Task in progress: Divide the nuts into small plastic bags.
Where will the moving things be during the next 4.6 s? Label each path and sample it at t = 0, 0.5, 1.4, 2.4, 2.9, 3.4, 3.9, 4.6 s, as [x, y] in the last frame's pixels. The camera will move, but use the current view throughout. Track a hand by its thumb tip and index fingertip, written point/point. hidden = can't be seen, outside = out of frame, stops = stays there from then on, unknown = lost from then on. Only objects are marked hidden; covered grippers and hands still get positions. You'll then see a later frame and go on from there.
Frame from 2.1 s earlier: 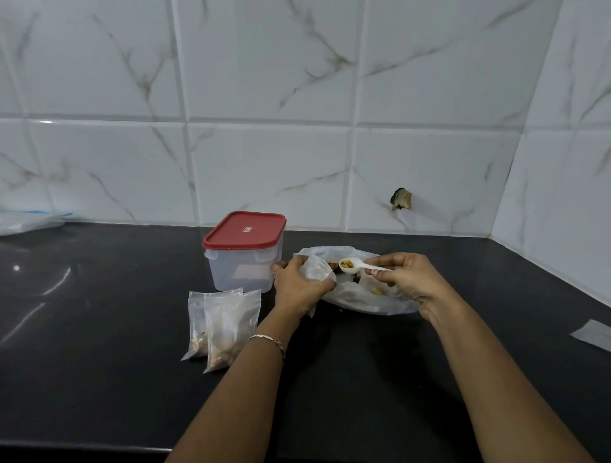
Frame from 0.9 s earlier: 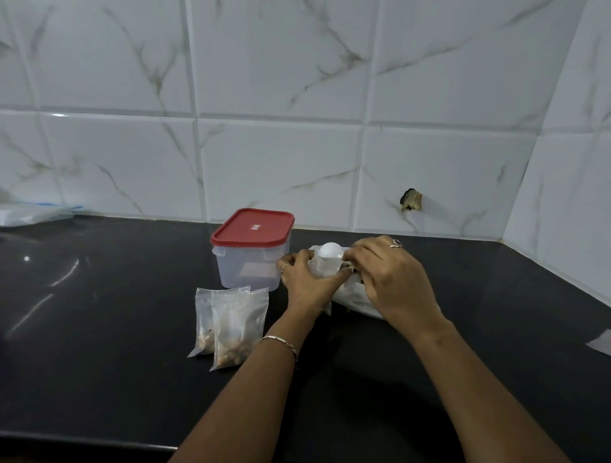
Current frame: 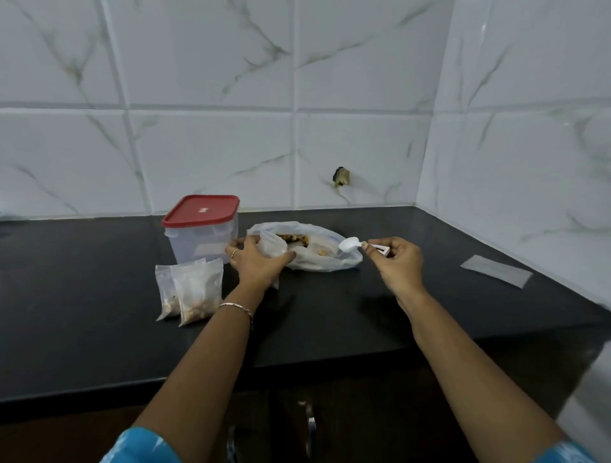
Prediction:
white plastic measuring spoon: [361, 245] [353, 257] [349, 260] stops
small clear zip bag: [272, 251] [289, 262] [294, 263] [298, 268] [299, 269] [305, 270] [307, 269] [197, 287]
left hand: [296, 252]/[257, 236] [299, 274]/[273, 252] [314, 279]/[288, 245] [283, 241]/[286, 245] [293, 245]/[295, 244] [298, 248]/[299, 246] [292, 251]/[292, 256] [191, 284]/[174, 275]
right hand: [363, 244]/[368, 243] [360, 255]/[365, 257] [308, 245]/[307, 245] [313, 241]/[314, 244] [306, 246]/[306, 246] [301, 248]/[306, 248] [319, 242]/[316, 245] [192, 305]/[216, 271]

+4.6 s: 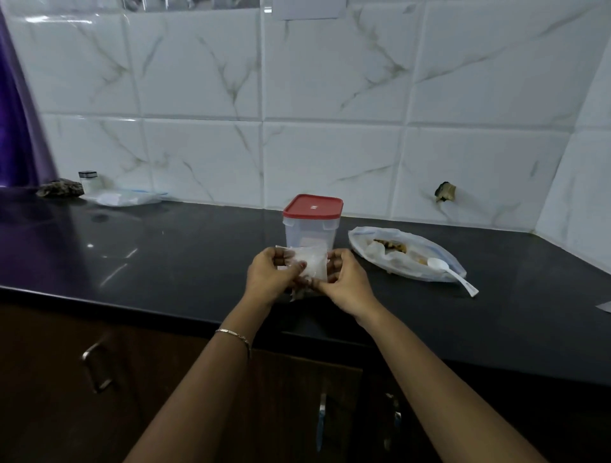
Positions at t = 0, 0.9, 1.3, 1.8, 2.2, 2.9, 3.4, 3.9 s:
small clear zip bag: [605, 307] [605, 307] [605, 307] outside outside [502, 250] [421, 252] [407, 261]
left hand: [306, 264]/[293, 255] [396, 260]/[388, 244] [521, 296]/[518, 282] [533, 295]/[532, 284] [530, 292]/[528, 283] [508, 280]/[484, 255] [402, 250]/[407, 249] [394, 254]/[382, 248]
right hand: [304, 281]/[324, 258] [451, 261]/[462, 254] outside outside outside [498, 244]/[501, 234] [434, 241]/[425, 247] [420, 253]/[424, 263]

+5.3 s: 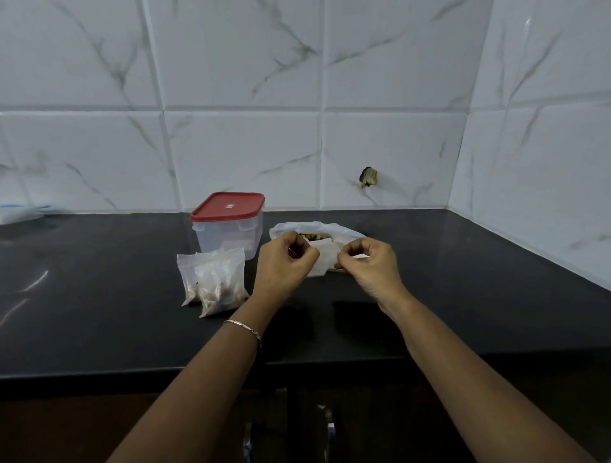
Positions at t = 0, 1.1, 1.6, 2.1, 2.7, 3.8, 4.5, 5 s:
white plastic measuring spoon: [378, 259] [378, 259] [378, 259] [365, 255] [330, 237] [311, 234] [315, 239] [318, 241]
small clear zip bag: [324, 257] [320, 266] [312, 255] [293, 233] [293, 231] [290, 238] stops
left hand: [314, 251]/[312, 254] [337, 292]/[324, 236] [329, 263]/[314, 257] [305, 231]/[296, 231] [303, 232]/[289, 235] [291, 249]/[287, 216] [299, 252]/[280, 221] [298, 245]/[286, 229]
right hand: [338, 256]/[339, 256] [320, 280]/[328, 258] [389, 246]/[392, 245] [374, 257]/[380, 265] [347, 236]/[333, 234] [322, 236]/[320, 241] [329, 235]/[317, 236] [332, 238]/[318, 240]

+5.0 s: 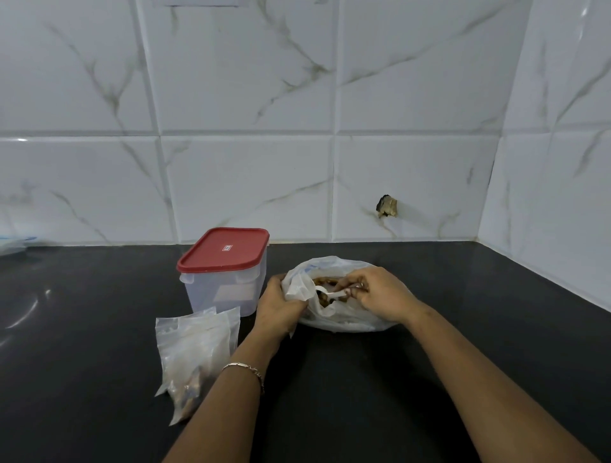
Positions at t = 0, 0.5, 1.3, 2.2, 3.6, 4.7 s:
white plastic measuring spoon: [332, 293] [343, 301] [345, 293] [358, 281] [326, 257] [325, 293]
small clear zip bag: [299, 290] [301, 285] [297, 272] [300, 267] [303, 278] [291, 290]
left hand: [309, 298]/[294, 277] [312, 293]/[295, 275] [311, 279]/[289, 266] [314, 270]/[301, 259] [328, 272]/[297, 260] [305, 284]/[286, 280]
right hand: [349, 289]/[332, 291] [358, 304]/[344, 300] [355, 292]/[339, 293] [374, 280]/[358, 282] [340, 262]/[332, 254] [343, 295]/[327, 294]

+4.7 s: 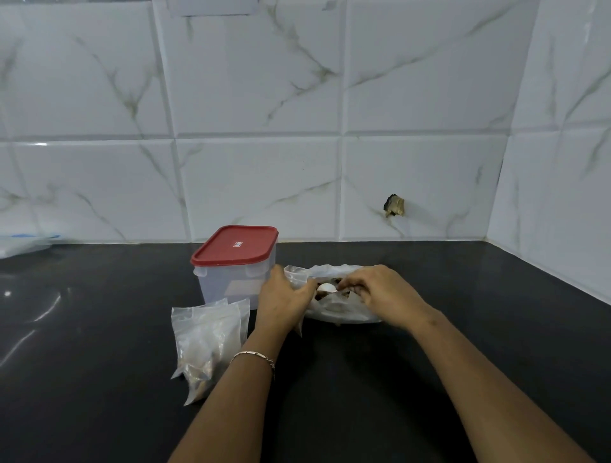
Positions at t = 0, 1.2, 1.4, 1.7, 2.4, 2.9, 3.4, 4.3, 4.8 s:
white plastic measuring spoon: [331, 287] [346, 301] [345, 298] [343, 293] [339, 281] [342, 274] [331, 268] [325, 250] [334, 289]
small clear zip bag: [299, 284] [302, 283] [301, 282] [304, 283] [306, 282] [307, 280] [314, 282] [298, 273] [301, 280]
left hand: [312, 278]/[293, 275] [317, 282]/[308, 266] [317, 281]/[311, 268] [322, 281]/[311, 267] [321, 289]/[303, 276] [325, 287]/[304, 277] [330, 285]/[313, 277] [317, 270]/[299, 265] [321, 285]/[292, 273]
right hand: [349, 289]/[334, 288] [351, 309]/[339, 303] [345, 303]/[336, 295] [348, 300]/[339, 300] [356, 283]/[346, 279] [361, 277]/[350, 273] [342, 266]/[334, 259] [338, 254]/[330, 243] [346, 286]/[330, 281]

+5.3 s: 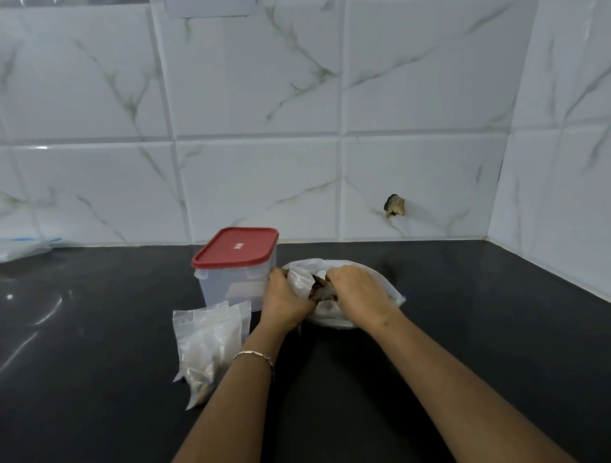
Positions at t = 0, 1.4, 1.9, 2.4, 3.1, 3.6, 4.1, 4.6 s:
white plastic measuring spoon: hidden [331, 290] [335, 293] [342, 297] [343, 300] [341, 292] [337, 264] [307, 265]
left hand: [327, 291]/[290, 273] [316, 301]/[295, 275] [318, 306]/[293, 276] [322, 300]/[297, 269] [322, 299]/[307, 270] [323, 299]/[312, 276] [327, 299]/[303, 275] [321, 286]/[296, 266]
right hand: [333, 294]/[339, 294] [353, 283]/[335, 287] [358, 289]/[339, 291] [362, 295]/[342, 296] [350, 309]/[342, 299] [350, 300]/[345, 291] [349, 270]/[343, 260] [336, 276]/[318, 266]

